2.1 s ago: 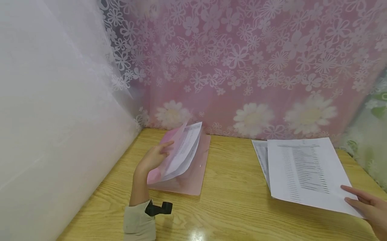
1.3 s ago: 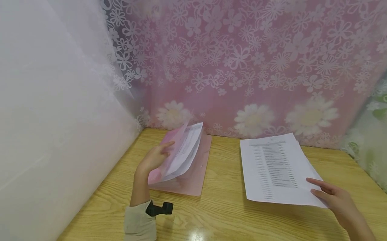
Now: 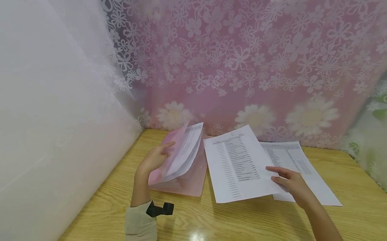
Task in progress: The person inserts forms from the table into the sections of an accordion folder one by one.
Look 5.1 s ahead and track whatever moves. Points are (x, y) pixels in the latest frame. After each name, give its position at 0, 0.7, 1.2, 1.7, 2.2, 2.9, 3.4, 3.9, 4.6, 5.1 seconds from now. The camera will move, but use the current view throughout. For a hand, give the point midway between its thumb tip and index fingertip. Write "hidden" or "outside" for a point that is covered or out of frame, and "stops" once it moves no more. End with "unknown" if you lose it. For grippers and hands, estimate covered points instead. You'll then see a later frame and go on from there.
white printed form: (237, 163) (234, 161) (233, 158) (242, 156) (228, 159) (215, 156) (212, 155) (209, 155) (203, 155) (201, 159)
right hand: (272, 171) (269, 168) (267, 166) (274, 165) (262, 166) (245, 163) (240, 164) (236, 164) (225, 163) (212, 166)

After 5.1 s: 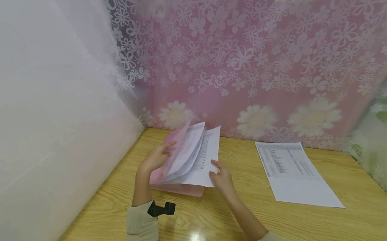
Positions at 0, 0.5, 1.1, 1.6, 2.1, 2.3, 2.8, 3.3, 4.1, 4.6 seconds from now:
white printed form: (203, 159) (203, 161) (203, 159) (198, 160) (194, 164) (193, 165) (194, 164) hidden hidden hidden
right hand: (215, 166) (211, 166) (218, 159) (208, 159) (202, 159) (201, 159) (212, 159) (241, 154) (301, 151) (336, 177)

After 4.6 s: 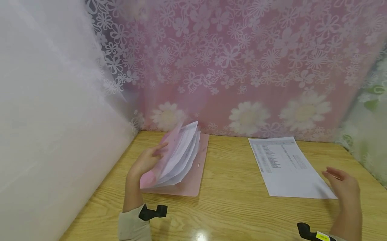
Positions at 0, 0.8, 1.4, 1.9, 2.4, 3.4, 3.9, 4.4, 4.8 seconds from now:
white printed form: (287, 165) (286, 165) (282, 167) (273, 165) (266, 165) (249, 150) (234, 150) (226, 151) (224, 149)
right hand: (327, 170) (327, 184) (320, 185) (307, 181) (289, 171) (271, 154) (257, 154) (249, 154) (246, 154)

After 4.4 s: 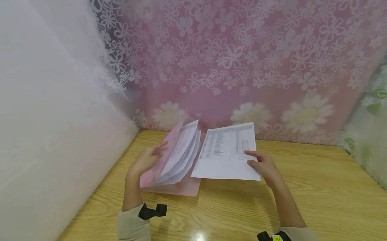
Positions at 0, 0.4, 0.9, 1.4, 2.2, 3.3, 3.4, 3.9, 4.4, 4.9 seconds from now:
white printed form: (227, 151) (225, 150) (222, 151) (216, 151) (214, 157) (207, 161) (206, 161) (201, 163) (196, 164) (198, 164)
right hand: (250, 155) (247, 155) (243, 156) (236, 158) (236, 160) (223, 164) (222, 164) (210, 163) (203, 164) (211, 160)

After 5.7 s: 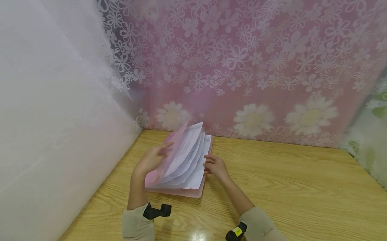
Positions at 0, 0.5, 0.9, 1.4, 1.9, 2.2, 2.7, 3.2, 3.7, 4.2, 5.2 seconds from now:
pink accordion folder: (179, 161) (179, 161) (179, 162) (180, 162) (181, 163) (181, 162) (184, 164) (188, 162) stops
left hand: (175, 148) (175, 148) (175, 148) (177, 148) (178, 149) (178, 149) (183, 150) (195, 154) (206, 168) (210, 171) (219, 185)
right hand: (208, 160) (206, 160) (207, 162) (205, 162) (205, 162) (209, 161) (218, 170) (218, 173) stops

